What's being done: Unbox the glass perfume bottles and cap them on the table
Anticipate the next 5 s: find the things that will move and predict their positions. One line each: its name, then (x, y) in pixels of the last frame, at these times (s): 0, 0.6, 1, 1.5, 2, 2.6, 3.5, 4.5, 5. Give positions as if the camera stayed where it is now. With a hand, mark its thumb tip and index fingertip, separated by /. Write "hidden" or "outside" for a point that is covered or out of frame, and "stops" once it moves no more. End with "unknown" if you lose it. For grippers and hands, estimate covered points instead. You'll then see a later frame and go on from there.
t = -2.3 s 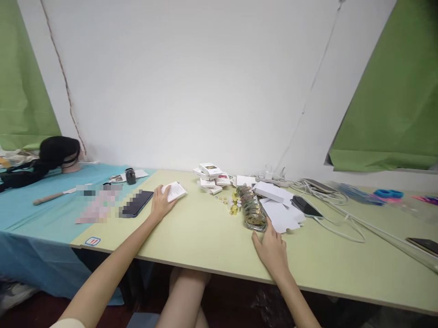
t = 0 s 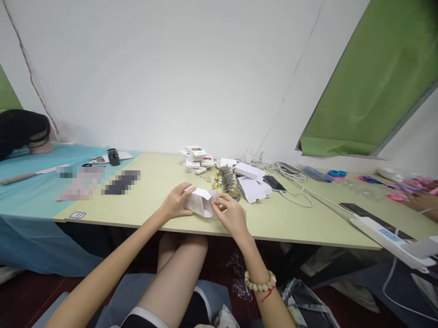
white printed perfume carton: (200, 202) (189, 183) (189, 182) (189, 184) (188, 180) (176, 141) hidden (193, 146) (193, 146)
plain white inner box: (214, 200) (273, 184) (255, 191) stops
left hand: (193, 211)/(197, 189) (188, 196)/(182, 178) (189, 197)/(182, 178) (189, 199)/(180, 178) (189, 196)/(177, 180) (175, 152)/(170, 146) unknown
right hand: (215, 203)/(213, 208) (295, 192)/(295, 192) (267, 204)/(261, 199) (268, 197)/(261, 188) (211, 215)/(211, 205) (210, 214)/(210, 205) (207, 213)/(211, 201) (208, 213)/(207, 205) (210, 214)/(205, 208)

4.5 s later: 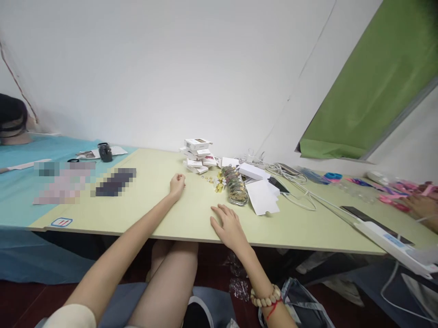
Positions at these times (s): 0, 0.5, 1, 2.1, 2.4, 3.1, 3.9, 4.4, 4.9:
plain white inner box: (262, 197) (262, 197) (262, 197) (262, 196) (276, 199) (185, 172) (187, 181) (186, 188) (185, 190)
left hand: (186, 177)/(185, 178) (177, 183)/(172, 191) (173, 181)/(168, 189) (174, 182)/(172, 189) (180, 185)/(177, 190) (182, 182)/(177, 176) (178, 178)/(175, 178) (177, 179)/(184, 187) (173, 179)/(181, 187)
right hand: (215, 219)/(213, 209) (217, 219)/(211, 213) (216, 219)/(211, 213) (267, 209)/(280, 205) (285, 206)/(299, 202) (190, 182)/(197, 172) (197, 181)/(196, 180) (185, 185)/(180, 186) (187, 184)/(179, 184)

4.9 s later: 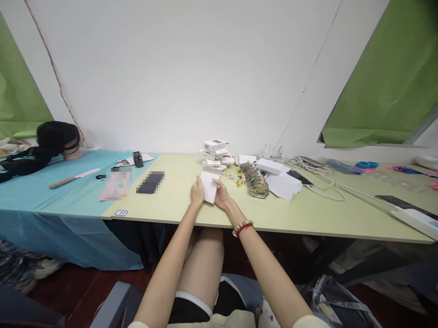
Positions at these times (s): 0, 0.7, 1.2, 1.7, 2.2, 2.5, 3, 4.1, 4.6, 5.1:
plain white inner box: (209, 186) (213, 185) (212, 184) (209, 180) (206, 178) (207, 176) (204, 173) (203, 175) (212, 180) (211, 180)
left hand: (199, 177)/(205, 184) (203, 177)/(201, 180) (207, 177)/(206, 181) (201, 175)/(204, 176) (199, 175)/(197, 169) (200, 176)/(195, 172) (207, 176)/(196, 171) (207, 183)/(195, 170) (213, 189)/(207, 172) (214, 189)/(206, 173)
right hand: (212, 180)/(204, 181) (217, 178)/(212, 176) (219, 180)/(224, 175) (216, 178)/(217, 175) (211, 180)/(211, 176) (212, 179)/(213, 176) (209, 182)/(212, 175) (215, 180)/(212, 176) (217, 180)/(215, 179) (217, 180)/(215, 179)

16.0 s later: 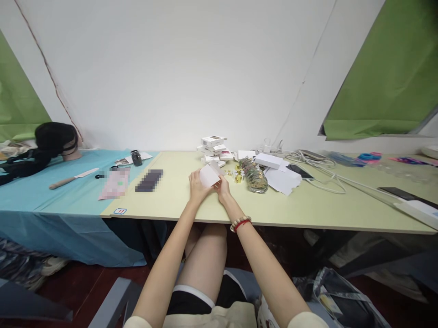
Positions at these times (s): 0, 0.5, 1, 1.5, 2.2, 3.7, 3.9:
plain white inner box: (209, 175) (209, 175) (209, 174) (210, 174) (206, 171) (202, 169) (206, 169)
left hand: (213, 186)/(203, 170) (213, 185)/(201, 170) (213, 186)/(202, 170) (215, 187)/(203, 171) (213, 182)/(197, 167) stops
right hand: (218, 176)/(216, 177) (218, 177)/(217, 176) (219, 176)/(217, 176) (219, 173)/(214, 175) (218, 170)/(207, 171) (204, 181)/(203, 178) (204, 180)/(204, 175)

